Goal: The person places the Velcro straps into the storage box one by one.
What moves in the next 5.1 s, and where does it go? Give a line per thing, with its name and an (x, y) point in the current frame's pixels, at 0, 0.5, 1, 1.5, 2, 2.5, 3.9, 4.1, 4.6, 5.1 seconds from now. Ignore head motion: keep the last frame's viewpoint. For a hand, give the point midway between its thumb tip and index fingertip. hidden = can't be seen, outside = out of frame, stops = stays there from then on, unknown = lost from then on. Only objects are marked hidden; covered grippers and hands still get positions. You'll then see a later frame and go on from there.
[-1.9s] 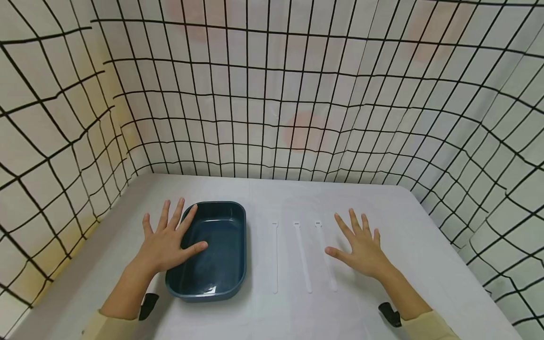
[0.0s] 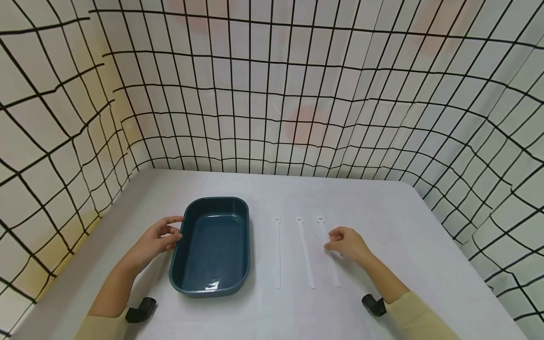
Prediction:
white Velcro strap: (329, 251) (329, 251) (329, 250) (328, 250) (320, 243) (301, 238) (234, 229) (228, 231) (207, 239) (198, 245)
right hand: (331, 241) (330, 241) (332, 242) (330, 242) (323, 235) (304, 228) (240, 220) (232, 221) (213, 228) (204, 235)

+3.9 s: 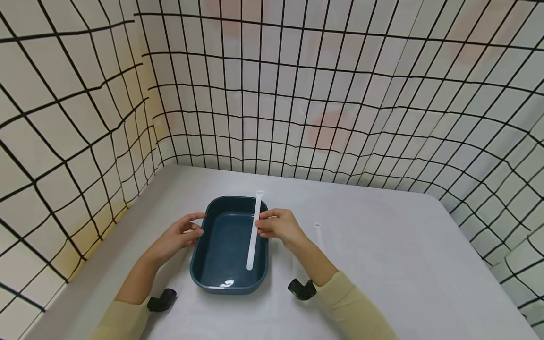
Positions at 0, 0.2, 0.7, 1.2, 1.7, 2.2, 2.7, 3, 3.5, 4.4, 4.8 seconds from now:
white Velcro strap: (254, 230) (248, 231) (228, 237) (218, 242) (215, 248) stops
right hand: (261, 221) (253, 221) (233, 227) (225, 233) (220, 238) (221, 243) (222, 245) (223, 242) (230, 232) (282, 223) (303, 227)

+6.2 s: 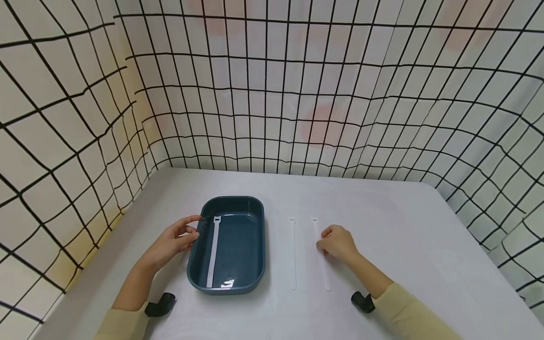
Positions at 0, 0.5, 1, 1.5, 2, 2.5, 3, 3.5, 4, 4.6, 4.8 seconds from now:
white Velcro strap: (321, 254) (320, 253) (319, 251) (307, 245) (288, 239) (273, 236) (258, 234) (245, 234) (232, 236) (222, 242) (222, 243)
right hand: (325, 241) (323, 241) (320, 238) (309, 232) (291, 225) (277, 223) (262, 222) (249, 221) (237, 222) (227, 230) (227, 232)

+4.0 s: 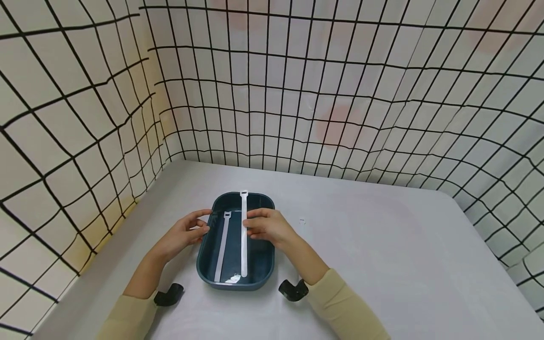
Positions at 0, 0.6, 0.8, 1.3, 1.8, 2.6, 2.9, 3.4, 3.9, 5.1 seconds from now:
white Velcro strap: (244, 233) (233, 239) (233, 240) (235, 244) stops
right hand: (248, 220) (238, 227) (238, 229) (240, 234) (240, 237) (241, 238) (242, 237) (239, 227) (261, 226) (306, 232)

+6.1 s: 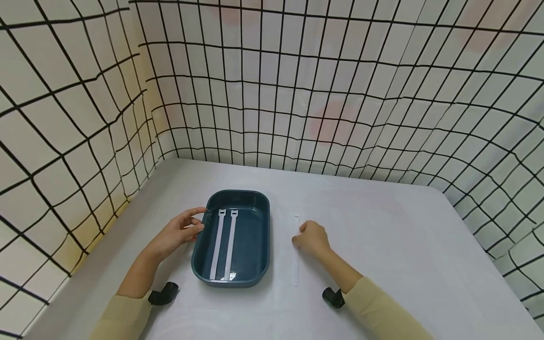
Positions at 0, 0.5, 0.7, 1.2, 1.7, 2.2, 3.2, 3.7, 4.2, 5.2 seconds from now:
white Velcro strap: (296, 250) (295, 251) (294, 249) (291, 245) (288, 240) (272, 239) (244, 233) (231, 237) (230, 238) (239, 244)
right hand: (301, 235) (300, 236) (299, 236) (294, 230) (291, 222) (276, 221) (250, 216) (239, 220) (238, 225) (248, 234)

